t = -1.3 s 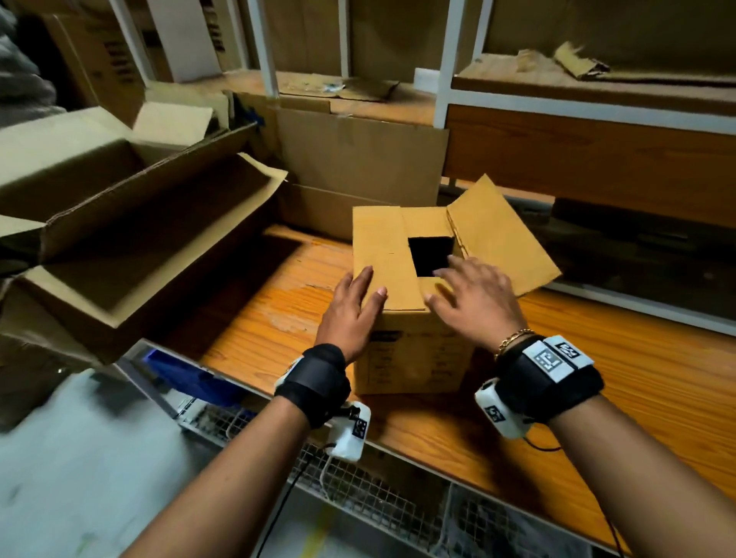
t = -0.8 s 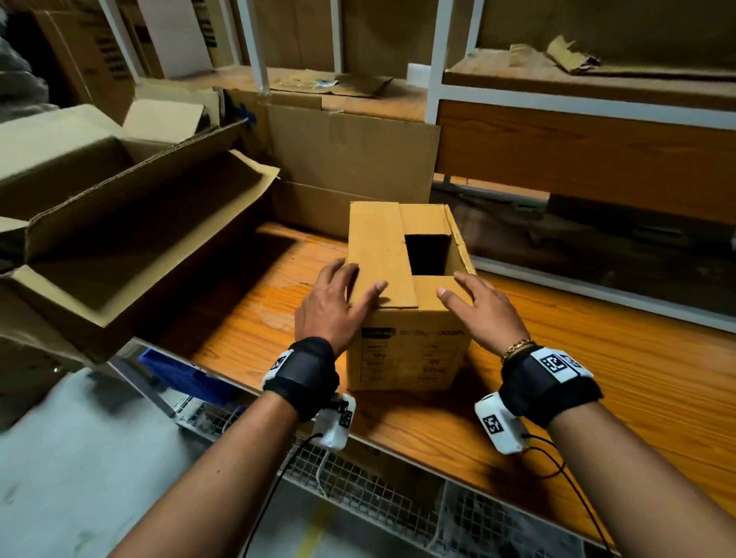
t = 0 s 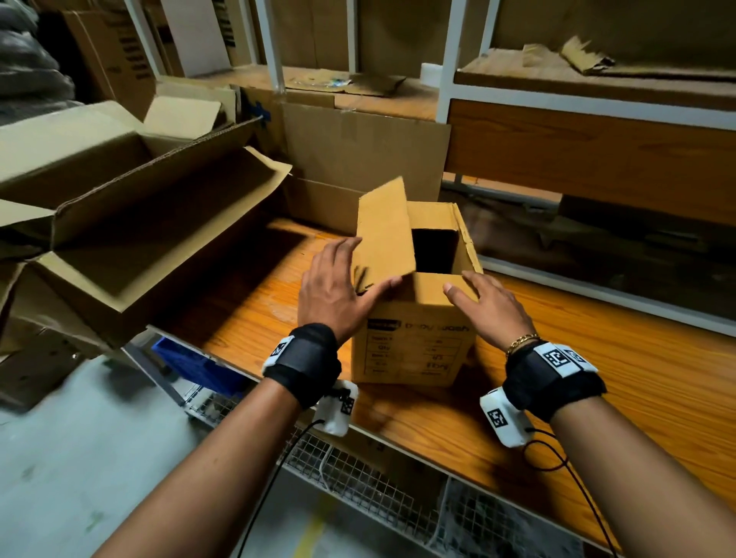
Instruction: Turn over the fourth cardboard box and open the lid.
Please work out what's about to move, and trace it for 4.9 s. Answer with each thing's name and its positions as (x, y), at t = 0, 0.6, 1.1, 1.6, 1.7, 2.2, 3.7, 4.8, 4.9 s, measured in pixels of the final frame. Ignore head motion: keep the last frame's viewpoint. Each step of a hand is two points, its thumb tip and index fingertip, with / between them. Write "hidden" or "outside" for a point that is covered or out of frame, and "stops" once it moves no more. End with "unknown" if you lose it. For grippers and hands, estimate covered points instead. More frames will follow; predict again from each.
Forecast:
small brown cardboard box: (414, 290) (411, 291) (421, 290) (411, 289) (405, 287) (390, 287) (378, 297) (359, 256) (332, 211)
left hand: (394, 278)/(357, 236) (363, 304)/(360, 276) (380, 301)/(367, 271) (355, 311)/(361, 281) (336, 300)/(341, 268) (419, 324)/(399, 302) (363, 311)/(324, 279) (321, 270)/(276, 234) (296, 241)/(239, 196)
right hand: (448, 283)/(464, 270) (440, 284)/(441, 275) (460, 334)/(448, 313) (423, 321)/(425, 305) (426, 308)/(415, 298) (421, 295)/(409, 289) (434, 285)/(466, 253) (414, 252)/(424, 219) (395, 219)/(412, 180)

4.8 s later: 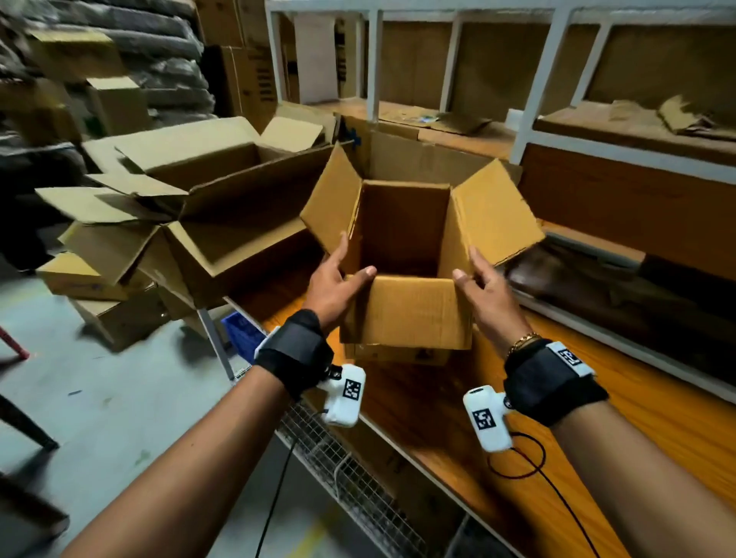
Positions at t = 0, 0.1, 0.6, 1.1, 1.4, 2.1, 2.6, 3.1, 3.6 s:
small brown cardboard box: (407, 265) (391, 221) (197, 54) outside (122, 21) (161, 101) (182, 148) (182, 163) (184, 165)
left hand: (372, 269)/(342, 234) (356, 239)/(321, 198) (157, 97)/(118, 32) (71, 34)/outside (83, 48)/outside (126, 88)/(129, 58) (158, 142)/(171, 125) (155, 153)/(164, 136) (151, 169)/(157, 165)
right hand: (456, 270)/(472, 244) (443, 236)/(466, 206) (262, 90)/(293, 49) (176, 16)/outside (164, 37)/(198, 9) (177, 93)/(213, 86) (179, 145)/(209, 146) (194, 168)/(230, 154) (201, 182)/(244, 172)

